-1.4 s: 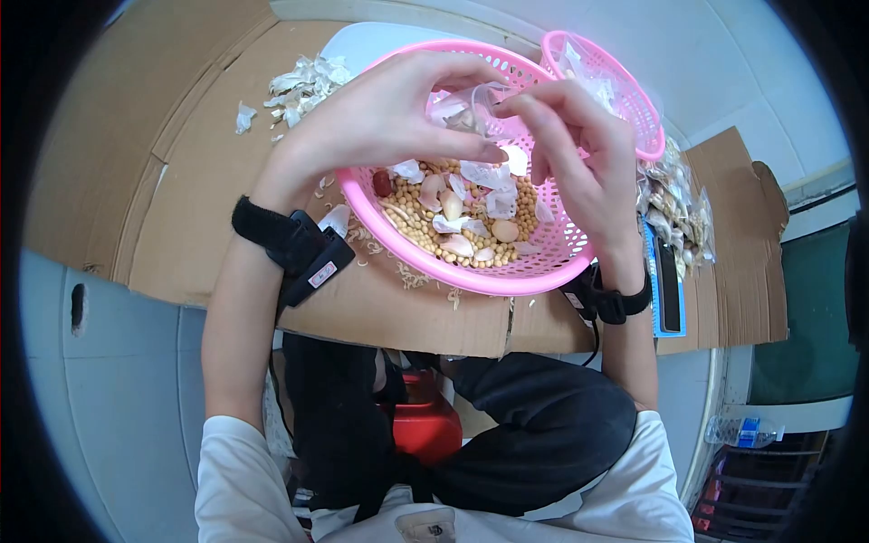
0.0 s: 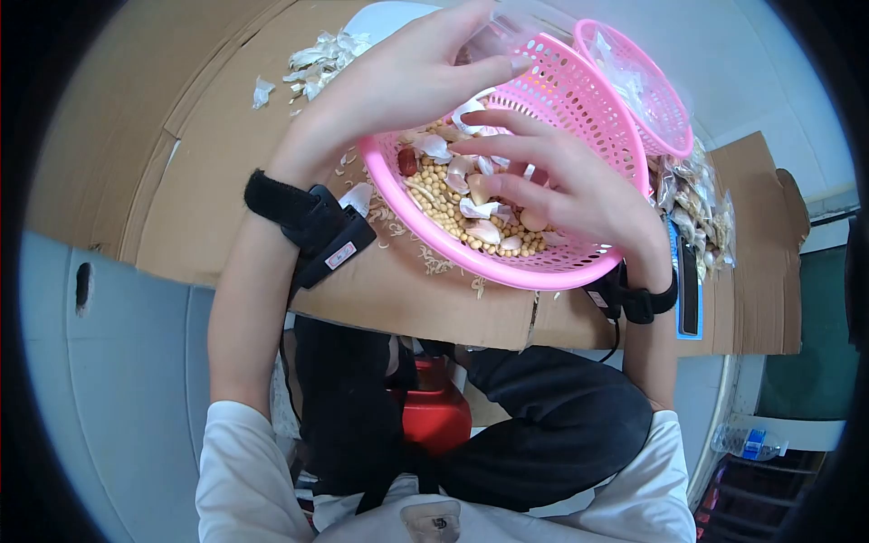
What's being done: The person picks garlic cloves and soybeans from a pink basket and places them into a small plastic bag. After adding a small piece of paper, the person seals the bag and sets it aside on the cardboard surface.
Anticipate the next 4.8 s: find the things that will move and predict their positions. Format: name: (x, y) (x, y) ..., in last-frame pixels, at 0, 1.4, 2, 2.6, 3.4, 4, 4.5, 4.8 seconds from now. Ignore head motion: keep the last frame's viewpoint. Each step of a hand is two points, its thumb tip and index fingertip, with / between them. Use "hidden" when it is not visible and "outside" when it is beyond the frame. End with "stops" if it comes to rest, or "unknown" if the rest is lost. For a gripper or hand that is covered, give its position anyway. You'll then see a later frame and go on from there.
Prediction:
small clear plastic bag: (497, 38) (464, 2) (458, 22) (465, 26) (474, 34) (475, 36) (495, 42) (508, 76)
long pale garlic clove: hidden hidden hidden hidden hidden (498, 160) (562, 82) (599, 64)
left hand: (537, 57)/(520, 39) (500, 6)/outside outside (510, 7)/outside (523, 19)/(508, 5) (528, 26)/(507, 3) (522, 11)/(517, 18) (546, 106)/(537, 56)
right hand: (488, 182)/(466, 152) (520, 119)/(500, 84) (448, 168)/(431, 105) (510, 188)/(491, 167) (500, 191)/(489, 175) (500, 164)/(520, 150) (560, 81)/(571, 73) (594, 65)/(597, 56)

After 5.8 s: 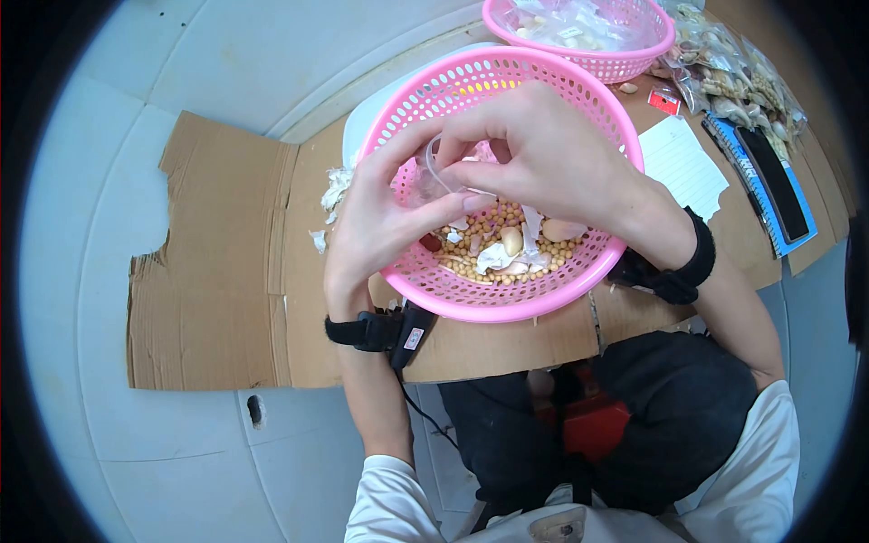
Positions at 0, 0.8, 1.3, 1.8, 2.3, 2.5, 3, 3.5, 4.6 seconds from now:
small clear plastic bag: (440, 176) (406, 140) (406, 140) (407, 137) (406, 135) (412, 136) (380, 140) stops
long pale garlic clove: (425, 140) (415, 148) (416, 151) hidden hidden hidden (371, 146) (376, 144) (378, 144)
left hand: (476, 202)/(457, 131) (394, 113)/(410, 97) (397, 114)/(410, 103) (403, 115)/(410, 98) (425, 127)/(419, 103) (430, 130)/(421, 104) (323, 108)/(376, 97) stops
right hand: (453, 167)/(458, 165) (499, 219)/(484, 208) (504, 213)/(498, 204) (478, 118)/(470, 104) (481, 97)/(444, 85) (475, 106)/(436, 95) (490, 222)/(463, 213) (493, 217)/(475, 204) (494, 243)/(452, 216)

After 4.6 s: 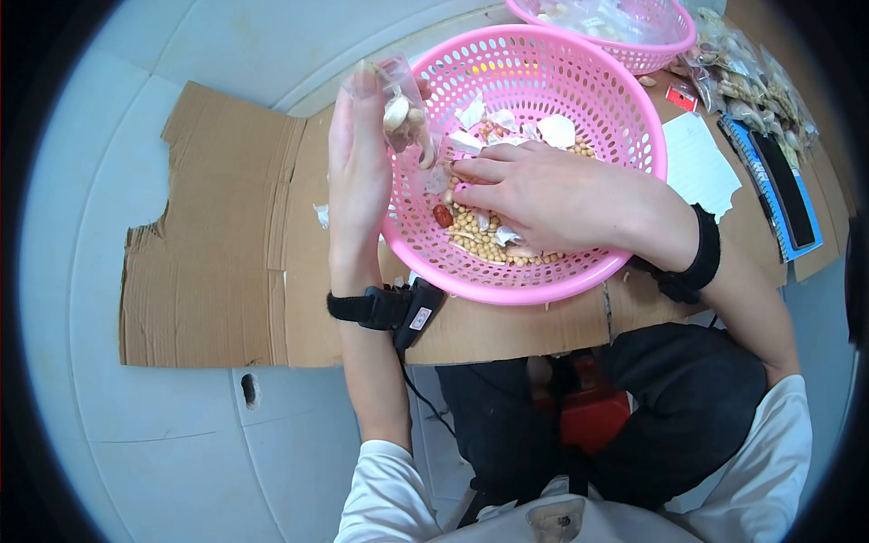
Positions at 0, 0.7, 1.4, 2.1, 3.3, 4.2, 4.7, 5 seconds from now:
small clear plastic bag: (405, 109) (404, 110) (441, 134) (451, 179) (449, 181) (452, 174) (446, 192) (443, 146)
long pale garlic clove: (396, 113) (395, 114) (435, 137) hidden hidden hidden hidden hidden
left hand: (347, 71)/(402, 69) (363, 75)/(402, 70) (423, 85)/(456, 85) (439, 111)/(475, 107) (419, 111)/(467, 116) (412, 88)/(480, 111) (428, 108)/(476, 122) (391, 87)/(460, 92)
right hand: (508, 224)/(467, 193) (514, 223)/(496, 211) (486, 66)/(494, 73) (452, 131)/(433, 154) (452, 131)/(436, 168) (455, 111)/(438, 116) (445, 165)/(431, 171) (463, 138)/(438, 123)

